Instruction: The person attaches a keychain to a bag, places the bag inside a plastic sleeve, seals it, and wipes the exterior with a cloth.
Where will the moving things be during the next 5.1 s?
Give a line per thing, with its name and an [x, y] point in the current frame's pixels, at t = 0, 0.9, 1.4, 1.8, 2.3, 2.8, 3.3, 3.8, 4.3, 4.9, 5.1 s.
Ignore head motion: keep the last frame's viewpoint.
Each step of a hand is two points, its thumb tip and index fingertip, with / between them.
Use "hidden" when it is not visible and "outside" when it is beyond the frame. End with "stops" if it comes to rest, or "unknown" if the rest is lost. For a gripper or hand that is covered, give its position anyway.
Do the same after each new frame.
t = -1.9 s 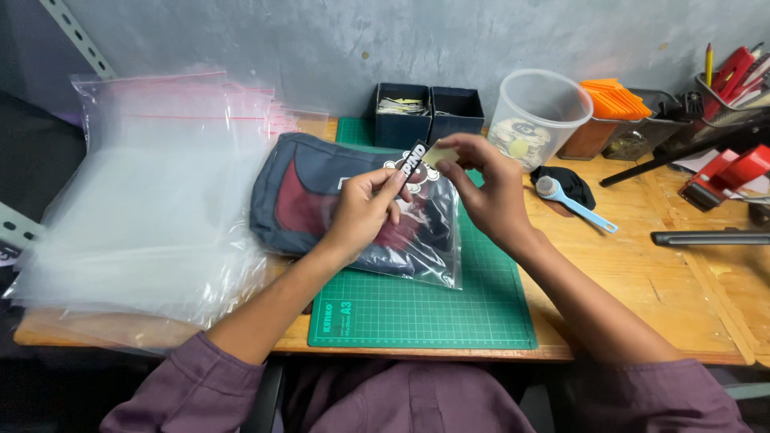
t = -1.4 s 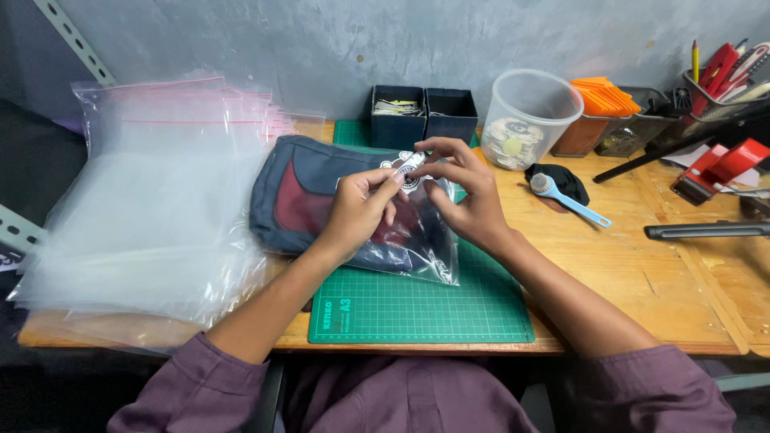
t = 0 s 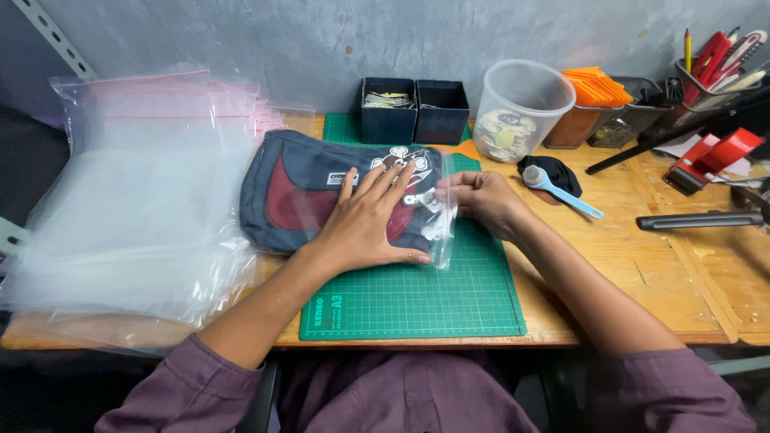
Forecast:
left hand: [430, 271]/[414, 168] [433, 284]/[430, 207] [441, 273]/[434, 206] [447, 277]/[430, 211] stops
right hand: [440, 201]/[438, 193] [456, 164]/[446, 177] [435, 178]/[433, 181] [431, 155]/[433, 151] [427, 151]/[426, 156] [427, 154]/[429, 163] [428, 150]/[425, 153] [431, 160]/[435, 171] [426, 165]/[433, 177] [428, 172]/[442, 184] [431, 175]/[443, 187]

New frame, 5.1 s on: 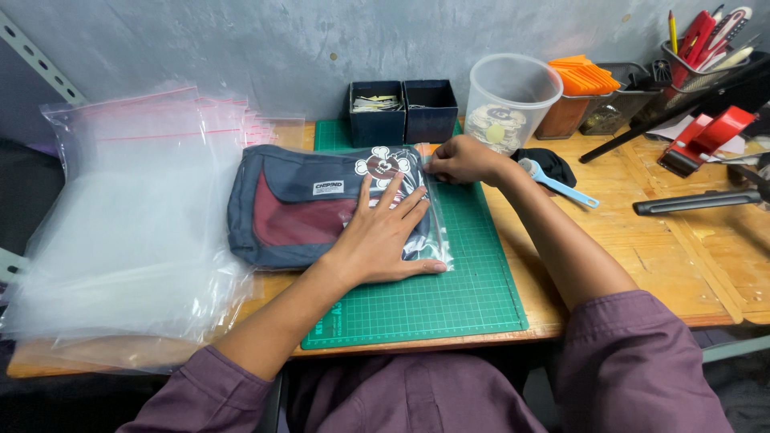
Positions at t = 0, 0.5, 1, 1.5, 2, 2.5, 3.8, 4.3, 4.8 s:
right hand: [425, 173]/[439, 185] [426, 170]/[437, 181] [423, 166]/[433, 177] [424, 171]/[429, 175] [421, 157]/[426, 165] [427, 157]/[434, 169] [433, 191]/[450, 199] [438, 195]/[445, 202] [437, 202]/[448, 210]

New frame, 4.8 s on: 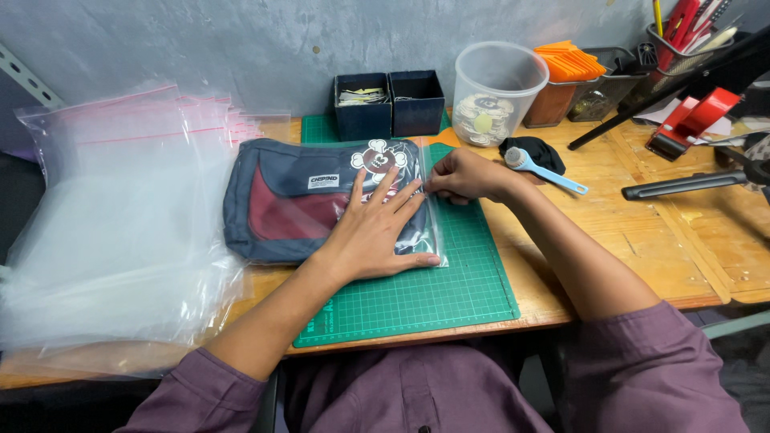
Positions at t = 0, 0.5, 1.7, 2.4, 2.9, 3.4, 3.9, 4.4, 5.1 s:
navy and maroon pouch in clear plastic sleeve: [328, 201] [326, 201] [330, 201] [329, 202] [332, 202] [343, 204] stops
left hand: [440, 271]/[422, 203] [440, 269]/[420, 200] [439, 259]/[422, 200] [438, 247]/[422, 200] [439, 248]/[424, 201] [373, 220]/[341, 168] [375, 224]/[343, 169] [379, 241]/[341, 169] [379, 225]/[319, 156]
right hand: [426, 195]/[437, 202] [428, 202]/[438, 211] [435, 222]/[447, 230] [439, 240]/[453, 244] [440, 246]/[455, 248] [375, 195]/[372, 154] [371, 197]/[369, 163] [363, 210]/[366, 173] [365, 218]/[366, 172]

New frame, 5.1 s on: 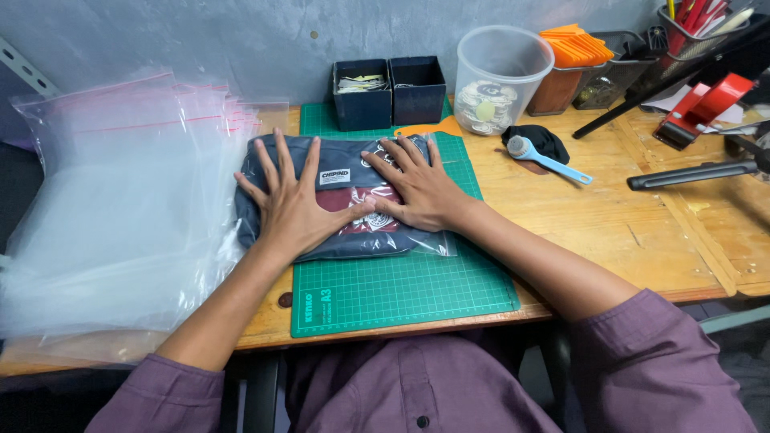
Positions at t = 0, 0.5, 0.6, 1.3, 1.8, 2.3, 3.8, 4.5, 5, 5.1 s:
black cloth: [539, 142] [539, 142] [539, 142] [539, 142] [539, 142] [539, 142] [521, 139] [403, 159] [386, 182] [394, 186]
light blue brush: [549, 162] [549, 162] [549, 162] [549, 162] [549, 162] [549, 162] [518, 175] [514, 170] stops
left hand: [378, 217]/[317, 146] [378, 234]/[324, 152] [377, 233]/[334, 157] [430, 264]/[431, 238] [428, 258]/[432, 234] [428, 260]/[433, 236] [435, 257]/[441, 231] [398, 175]/[387, 143] [372, 158]/[377, 133] [384, 164]/[388, 130]
right hand: [364, 210]/[365, 163] [351, 208]/[355, 163] [353, 205]/[356, 166] [436, 228]/[429, 196] [445, 248]/[430, 198] [447, 265]/[431, 198] [532, 159]/[521, 148] [421, 145]/[416, 135] [413, 153]/[398, 147] [405, 167]/[389, 163]

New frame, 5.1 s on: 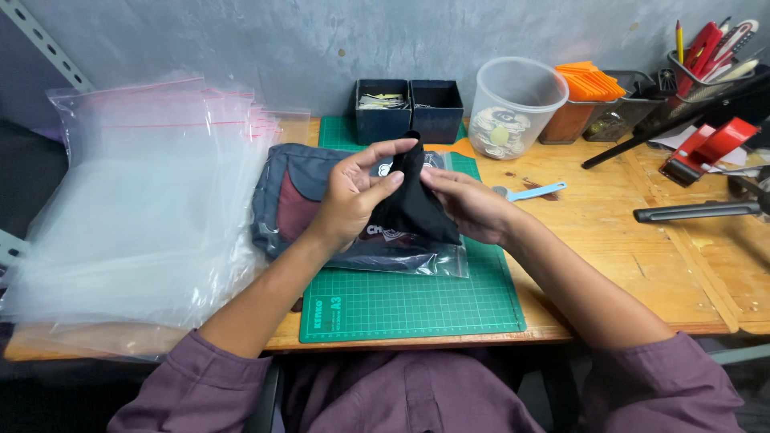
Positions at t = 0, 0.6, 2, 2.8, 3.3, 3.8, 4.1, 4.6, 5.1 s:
navy and maroon pouch in clear plastic sleeve: [354, 210] [355, 208] [359, 208] [361, 207] [360, 206] [365, 212] [367, 211] stops
small black and white logo tags: [386, 233] [377, 224] [411, 223] [399, 225] [392, 226] [396, 231] [403, 229] stops
black cloth: [415, 200] [402, 170] [363, 232] [420, 171] [368, 157] [277, 204] [285, 249] [343, 205] [333, 227]
left hand: [405, 178]/[411, 146] [380, 187]/[373, 157] [351, 148]/[371, 135] [426, 224]/[411, 187] [411, 178]/[391, 155] [326, 243]/[282, 221] [348, 308]/[299, 256] [396, 275]/[368, 231] [320, 212]/[314, 185]
right hand: [422, 183]/[405, 178] [377, 235]/[374, 192] [357, 281]/[339, 248] [439, 182]/[435, 156] [405, 206]/[406, 166] [398, 214]/[405, 179] [409, 213]/[414, 175] [408, 213]/[415, 177] [316, 288]/[305, 250]

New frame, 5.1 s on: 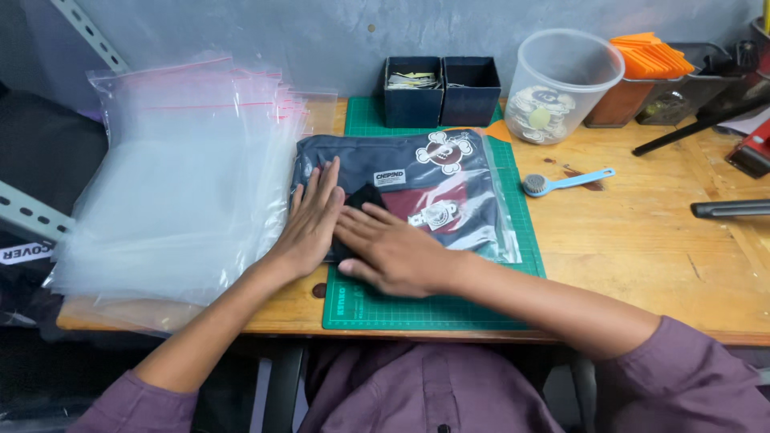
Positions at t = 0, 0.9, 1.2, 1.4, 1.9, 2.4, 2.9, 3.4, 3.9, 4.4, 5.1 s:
navy and maroon pouch in clear plastic sleeve: [397, 197] [393, 196] [394, 198] [392, 199] [395, 199] [421, 200] [421, 197] [426, 198] [422, 197] [425, 199] [432, 200]
small black and white logo tags: [434, 215] [431, 215] [432, 217] [427, 216] [433, 216] hidden hidden hidden hidden [459, 222] [463, 221]
black cloth: [357, 214] [471, 235] [459, 156] [440, 143] [467, 139] [390, 187] [326, 244] [324, 173] [366, 157] [448, 152] [545, 158]
left hand: [345, 197]/[339, 168] [397, 238]/[377, 183] [398, 242]/[381, 186] [396, 242]/[379, 187] [399, 241]/[382, 185] [406, 216]/[372, 138] [390, 310]/[343, 242] [386, 189]/[332, 152] [378, 186]/[367, 132] [400, 218]/[368, 167] [376, 188]/[366, 145]
right hand: [339, 275]/[329, 235] [442, 281]/[462, 227] [437, 180]/[459, 146] [399, 165]/[414, 142] [455, 166]/[463, 139] [402, 185]/[396, 145] [398, 201]/[392, 163] [395, 210]/[392, 173] [396, 173]/[404, 142] [446, 176]/[453, 151] [561, 165]/[560, 168]

